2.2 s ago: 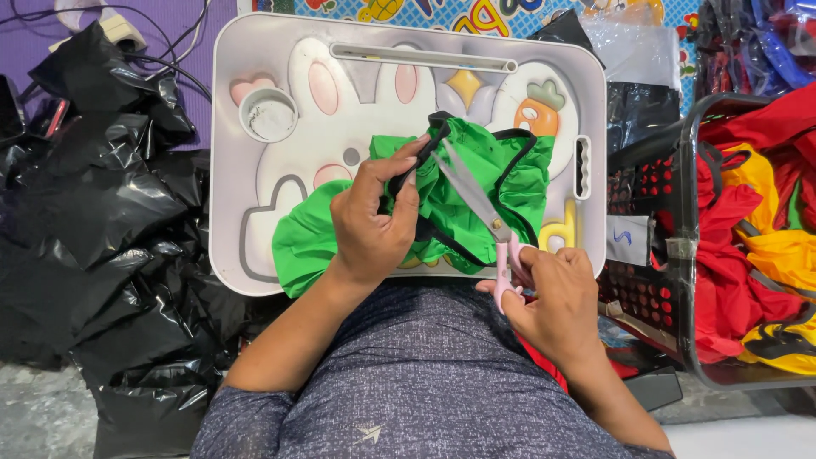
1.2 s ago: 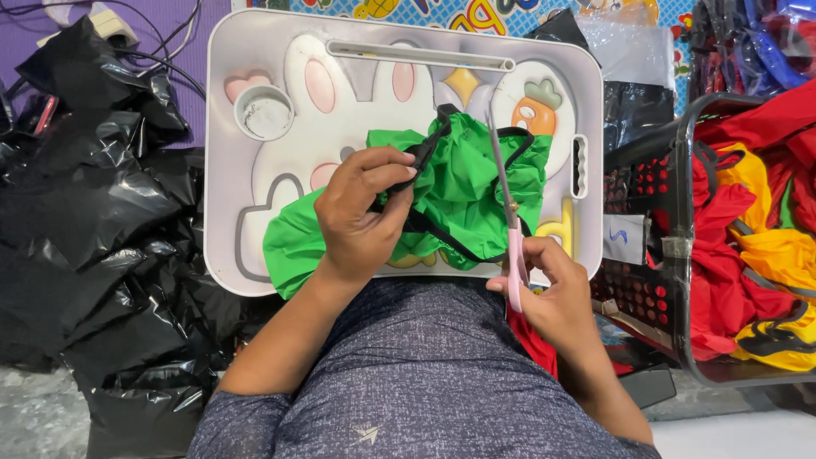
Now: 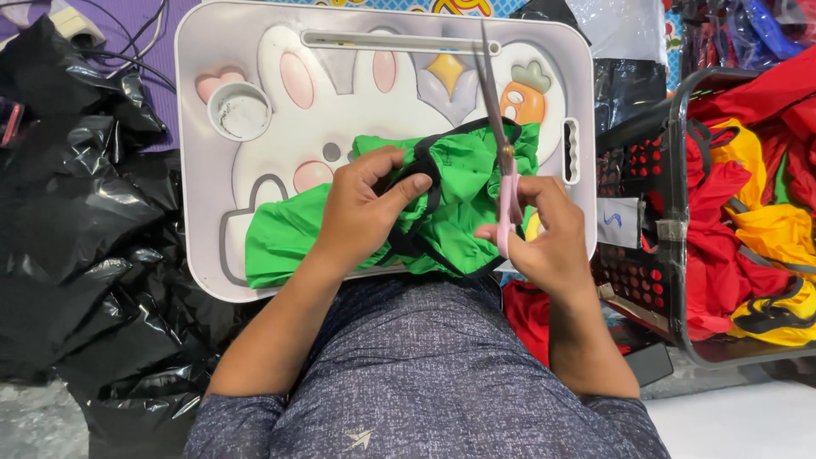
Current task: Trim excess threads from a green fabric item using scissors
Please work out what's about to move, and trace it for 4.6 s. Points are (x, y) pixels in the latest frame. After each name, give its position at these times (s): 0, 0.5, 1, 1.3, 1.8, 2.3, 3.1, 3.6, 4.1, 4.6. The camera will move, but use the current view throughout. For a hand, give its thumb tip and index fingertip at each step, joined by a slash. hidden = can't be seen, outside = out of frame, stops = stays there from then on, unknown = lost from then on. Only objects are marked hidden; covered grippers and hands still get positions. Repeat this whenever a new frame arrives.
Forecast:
pink-handled scissors: (506, 152) (513, 200) (523, 192) (527, 193) (547, 187) (546, 178) (480, 209) (496, 199) (510, 194) (479, 208)
left hand: (427, 178)/(425, 169) (423, 168)/(420, 178) (420, 174)/(395, 187) (422, 178)/(397, 191) (418, 174)/(387, 187) (411, 163)/(413, 157) (409, 161)/(414, 155) (406, 162)/(416, 156) (402, 173)/(400, 167) (411, 178)/(408, 167)
right hand: (477, 228)/(508, 197) (534, 254)/(550, 229) (553, 236)/(572, 222) (565, 232)/(582, 227) (549, 251)/(584, 228) (524, 246)/(545, 225) (483, 262)/(504, 238) (494, 255)/(510, 238) (500, 250)/(521, 236) (496, 256)/(510, 237)

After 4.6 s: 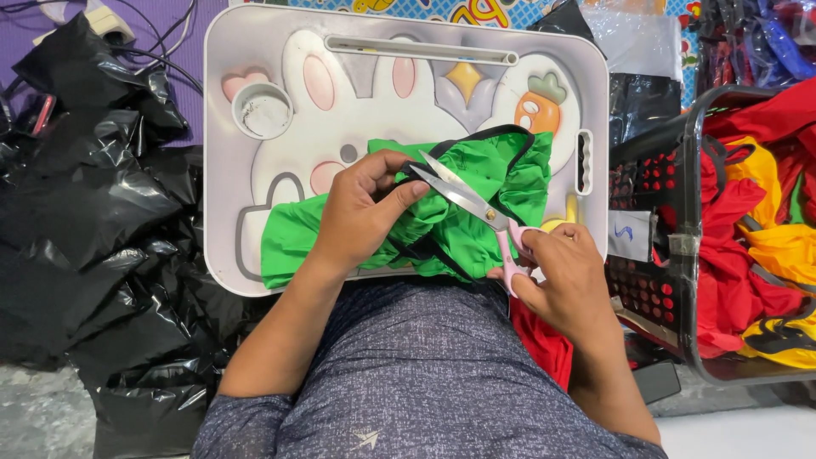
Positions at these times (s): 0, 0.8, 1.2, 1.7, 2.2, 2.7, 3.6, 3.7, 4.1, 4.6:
green fabric item with black trim: (421, 217) (421, 218) (424, 212) (444, 219) (441, 214) (428, 216) (429, 214) (431, 216) (426, 212) (427, 211)
pink-handled scissors: (491, 214) (488, 214) (545, 180) (497, 114) (515, 106) (504, 107) (531, 103) (489, 110) (582, 73) (578, 80)
left hand: (426, 182)/(423, 171) (428, 184)/(426, 169) (424, 177)/(430, 154) (462, 185)/(467, 168) (441, 194)/(432, 169) (423, 179)/(432, 179) (445, 171)/(456, 181) (449, 169)/(453, 186) (428, 162)/(431, 184) (421, 172)/(430, 194)
right hand: (505, 263)/(520, 244) (506, 262)/(520, 243) (514, 244)/(534, 224) (473, 188)/(501, 163) (479, 184)/(505, 169) (480, 195)/(496, 173) (468, 178)/(505, 158) (453, 186)/(484, 167) (499, 159)/(533, 132) (498, 167)/(537, 144)

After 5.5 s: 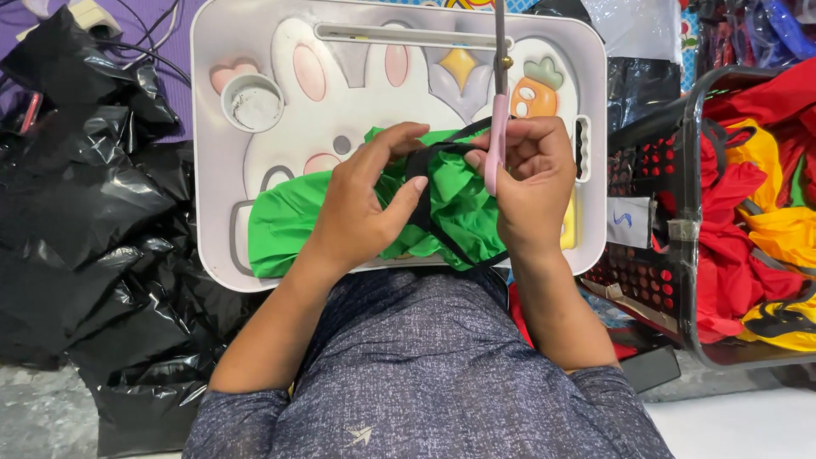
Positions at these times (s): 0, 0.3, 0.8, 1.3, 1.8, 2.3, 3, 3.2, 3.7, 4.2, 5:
green fabric item with black trim: (431, 204) (413, 201) (425, 195) (437, 180) (428, 161) (423, 198) (430, 211) (429, 208) (428, 196) (438, 207) (427, 205)
pink-handled scissors: (502, 64) (505, 74) (568, 118) (527, 113) (506, 117) (563, 124) (525, 124) (551, 135) (527, 112) (540, 130) (533, 207)
left hand: (420, 172)/(427, 132) (409, 164)/(412, 144) (406, 161)/(416, 156) (443, 194)/(436, 176) (438, 183)/(447, 162) (431, 220)/(436, 165) (430, 192)/(438, 176) (429, 180)/(434, 173) (452, 199)/(460, 181) (456, 184)/(457, 173) (445, 178)/(433, 180)
right hand: (465, 150)/(507, 130) (468, 155)/(507, 136) (500, 180)/(510, 167) (460, 174)/(482, 165) (449, 196)/(479, 175) (478, 210)/(520, 177) (460, 192)/(494, 178) (462, 205)/(506, 182) (465, 192)/(492, 171) (458, 197)/(499, 176) (516, 296)/(530, 243)

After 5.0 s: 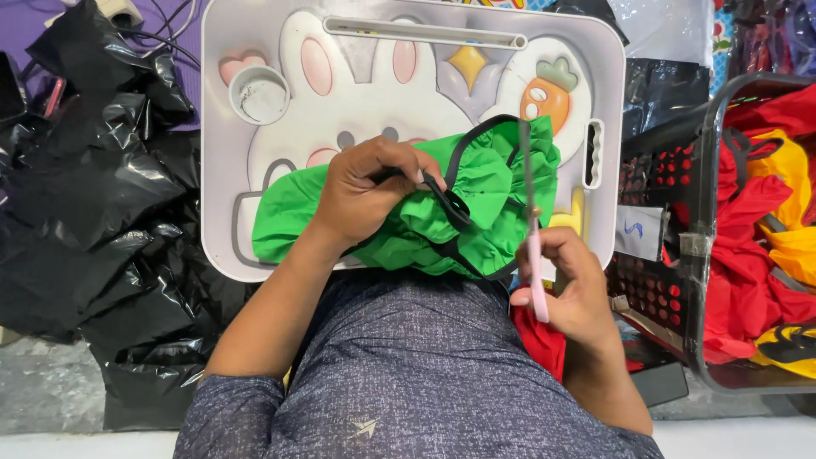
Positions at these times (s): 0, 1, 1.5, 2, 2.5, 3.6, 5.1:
green fabric item with black trim: (418, 207) (417, 209) (415, 209) (415, 207) (416, 207) (411, 209) (398, 208)
pink-handled scissors: (533, 213) (487, 240) (491, 233) (481, 242) (471, 243) (479, 239) (494, 240)
left hand: (439, 180)/(425, 181) (428, 184)/(416, 182) (428, 182)/(416, 180) (421, 172)/(406, 174) (421, 171)/(403, 171) (418, 174)/(401, 175) (415, 175)/(407, 161)
right hand: (509, 303)/(528, 249) (492, 306)/(506, 278) (493, 298)/(505, 276) (481, 314)/(495, 281) (472, 317)/(484, 285) (479, 311)/(494, 278) (493, 317)/(504, 281)

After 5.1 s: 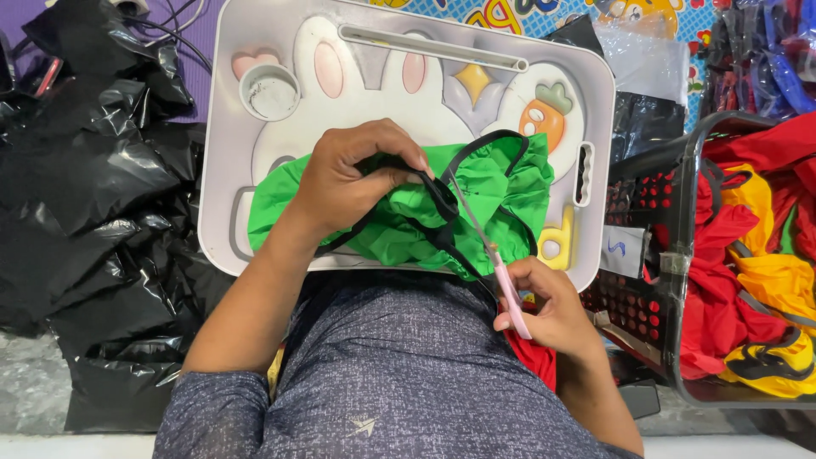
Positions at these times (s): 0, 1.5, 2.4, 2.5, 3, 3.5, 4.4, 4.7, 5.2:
green fabric item with black trim: (411, 209) (413, 206) (413, 208) (413, 207) (412, 208) (412, 209) (406, 216) (402, 217) (394, 221)
pink-handled scissors: (492, 249) (473, 243) (474, 241) (476, 240) (486, 236) (477, 240) (483, 241) (488, 252) (489, 248)
left hand: (429, 179)/(423, 164) (417, 165)/(408, 162) (421, 173)/(411, 168) (422, 176)/(413, 169) (425, 178)/(416, 171) (427, 180)/(415, 169) (422, 194)/(405, 177) (425, 198)/(409, 175) (425, 205)/(413, 180)
right hand: (489, 323)/(500, 289) (473, 316)/(482, 288) (472, 314)/(486, 283) (471, 314)/(486, 281) (477, 312)/(488, 282) (477, 313)/(488, 285) (482, 316)/(491, 287) (495, 325)/(508, 287) (500, 315)/(511, 283)

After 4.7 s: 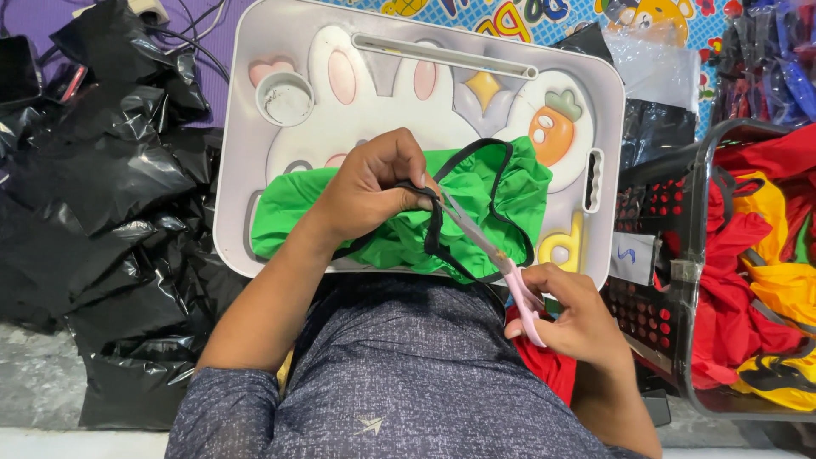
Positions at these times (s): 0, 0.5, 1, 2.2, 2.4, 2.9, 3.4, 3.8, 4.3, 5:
pink-handled scissors: (497, 255) (498, 251) (513, 247) (514, 252) (513, 252) (542, 234) (481, 253) (488, 237) stops
left hand: (436, 201)/(421, 178) (436, 207)/(425, 183) (437, 205)/(427, 186) (435, 188)/(425, 187) (434, 190)/(425, 188) (431, 182)/(432, 179) (417, 156)/(402, 148) (414, 156)/(395, 147) (424, 167)/(408, 157) (425, 173)/(410, 158)
right hand: (504, 328)/(517, 291) (508, 318)/(520, 287) (514, 324)/(526, 291) (537, 313)/(536, 296) (540, 308)/(534, 293) (527, 305)/(540, 279) (480, 321)/(495, 290) (484, 309)/(500, 277) (483, 309)/(498, 278) (482, 301)/(500, 276)

